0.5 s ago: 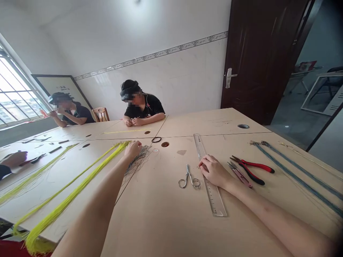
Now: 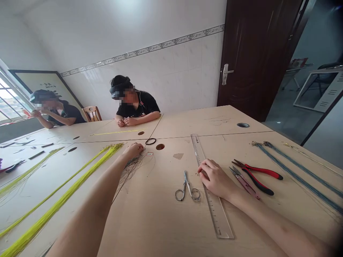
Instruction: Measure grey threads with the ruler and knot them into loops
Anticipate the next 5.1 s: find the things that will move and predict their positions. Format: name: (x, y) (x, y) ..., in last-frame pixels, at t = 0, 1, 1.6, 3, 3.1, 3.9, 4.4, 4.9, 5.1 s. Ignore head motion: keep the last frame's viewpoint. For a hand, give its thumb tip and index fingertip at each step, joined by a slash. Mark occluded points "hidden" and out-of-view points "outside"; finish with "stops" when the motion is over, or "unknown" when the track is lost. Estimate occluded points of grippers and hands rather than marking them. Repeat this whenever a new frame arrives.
single grey thread: hidden (132, 162) (130, 154) (165, 207) (164, 203) (173, 209) (176, 208) (172, 207) (172, 206)
left hand: (143, 149)/(142, 148) (149, 151)/(148, 149) (148, 137)/(147, 138) (214, 184)/(214, 190) (213, 189)/(213, 198) (224, 211)/(229, 214) (222, 206)/(221, 221) (220, 203)/(213, 216) (218, 204)/(211, 216)
right hand: (202, 172)/(199, 175) (202, 172)/(200, 175) (201, 172)/(200, 175) (226, 190)/(216, 198) (224, 197)/(214, 202) (225, 207)/(224, 219) (225, 210)/(226, 222) (218, 209)/(221, 214) (218, 209)/(221, 213)

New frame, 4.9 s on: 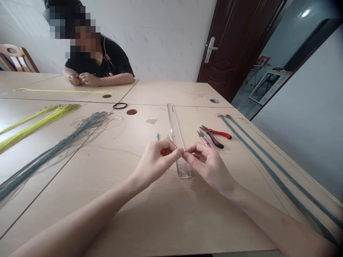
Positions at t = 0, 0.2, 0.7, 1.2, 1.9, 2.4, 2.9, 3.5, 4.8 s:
clear plastic ruler: (177, 138) (177, 138) (177, 138) (177, 138) (177, 138) (177, 138) (177, 138) (179, 147) (225, 178)
single grey thread: (138, 156) (138, 156) (138, 157) (139, 157) (140, 156) (139, 157) (139, 157) (125, 153) (112, 159)
left hand: (185, 149)/(177, 160) (183, 151)/(175, 160) (182, 151)/(183, 161) (190, 151)/(188, 164) (184, 156)/(184, 162) (185, 155)/(185, 163) (183, 154)/(185, 161) (99, 105)/(95, 106) (162, 136)/(161, 144)
right hand: (182, 154)/(184, 158) (183, 154)/(184, 158) (186, 154)/(186, 159) (192, 151)/(191, 156) (189, 153)/(189, 158) (191, 153)/(190, 158) (196, 150)/(196, 156) (190, 164)/(179, 169) (229, 202)/(203, 186)

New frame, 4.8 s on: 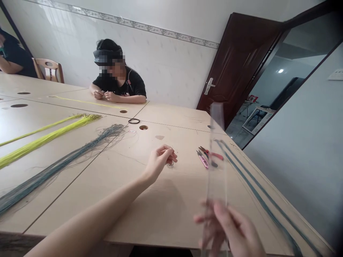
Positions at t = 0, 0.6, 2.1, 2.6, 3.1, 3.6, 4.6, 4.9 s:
clear plastic ruler: (217, 178) (238, 154) (221, 161) (219, 161) (218, 160) (217, 160) (214, 142) (190, 164)
single grey thread: (137, 161) (153, 159) (159, 159) (160, 159) (160, 159) (160, 159) (155, 158) (155, 159)
left hand: (174, 149)/(173, 155) (181, 157)/(182, 165) (186, 163)/(191, 168) (187, 164)/(192, 169) (186, 166)/(192, 170) (188, 167)/(192, 170) (180, 156)/(183, 160) (182, 157)/(185, 163)
right hand: (218, 191)/(202, 188) (197, 162)/(201, 162) (204, 167)/(203, 161) (204, 167)/(205, 161) (204, 168)/(205, 162) (205, 168)/(206, 162) (195, 163)/(193, 174) (189, 171)/(196, 180)

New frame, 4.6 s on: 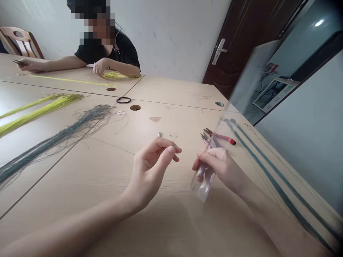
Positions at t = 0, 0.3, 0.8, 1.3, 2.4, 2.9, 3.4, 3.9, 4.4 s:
clear plastic ruler: (230, 123) (191, 153) (189, 154) (188, 155) (186, 190) (208, 178) (260, 151) (277, 168) (265, 164)
single grey thread: (131, 153) (132, 155) (136, 155) (140, 157) (130, 156) (125, 158) (98, 153) (117, 156) (125, 156)
left hand: (173, 147)/(178, 154) (177, 149)/(181, 158) (183, 155)/(185, 168) (186, 158)/(186, 170) (174, 145)/(175, 154) (179, 150)/(179, 159) (146, 130)/(152, 138) (167, 147)/(172, 158) (174, 157)/(180, 167)
right hand: (197, 153)/(195, 168) (189, 162)/(198, 172) (194, 152)/(201, 163) (190, 167)/(196, 160) (187, 255)/(209, 248) unknown

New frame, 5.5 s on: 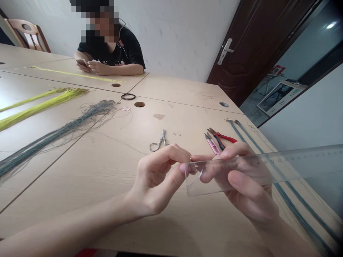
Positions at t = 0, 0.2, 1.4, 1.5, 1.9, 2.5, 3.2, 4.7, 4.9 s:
clear plastic ruler: (265, 169) (265, 170) (260, 170) (260, 170) (259, 169) (259, 170) (258, 170) (187, 163) (190, 162)
single grey thread: (137, 150) (136, 149) (137, 149) (137, 150) (136, 150) (136, 149) (136, 149) (137, 152) (143, 153)
left hand: (187, 164)/(194, 175) (187, 164)/(196, 177) (188, 166)/(197, 177) (189, 167)/(196, 177) (188, 167)/(195, 178) (189, 167)/(197, 178) (190, 167)/(197, 178) (188, 151)/(190, 163) (195, 163)/(194, 174)
right hand: (228, 169)/(230, 162) (231, 170)/(233, 163) (232, 171)/(236, 163) (233, 171)/(237, 163) (231, 171)/(236, 163) (231, 170)/(235, 163) (232, 170)/(235, 163) (189, 165)/(212, 181) (202, 148)/(203, 163)

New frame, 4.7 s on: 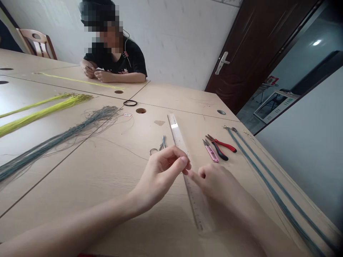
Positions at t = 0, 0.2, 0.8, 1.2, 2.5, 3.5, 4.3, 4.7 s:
single grey thread: (140, 156) (145, 157) (149, 159) (154, 158) (152, 159) (156, 159) stops
left hand: (188, 157)/(189, 168) (194, 168)/(193, 179) (194, 172)/(192, 181) (200, 169)/(199, 181) (195, 172)/(196, 181) (202, 179)/(201, 186) (199, 180)/(199, 186) (201, 184)/(199, 190)
right hand: (188, 170)/(210, 186) (200, 154)/(202, 168) (196, 164)/(198, 172) (200, 169)/(205, 176) (205, 168)/(204, 182) (203, 179)/(209, 184) (206, 173)/(209, 190) (204, 178)/(211, 191)

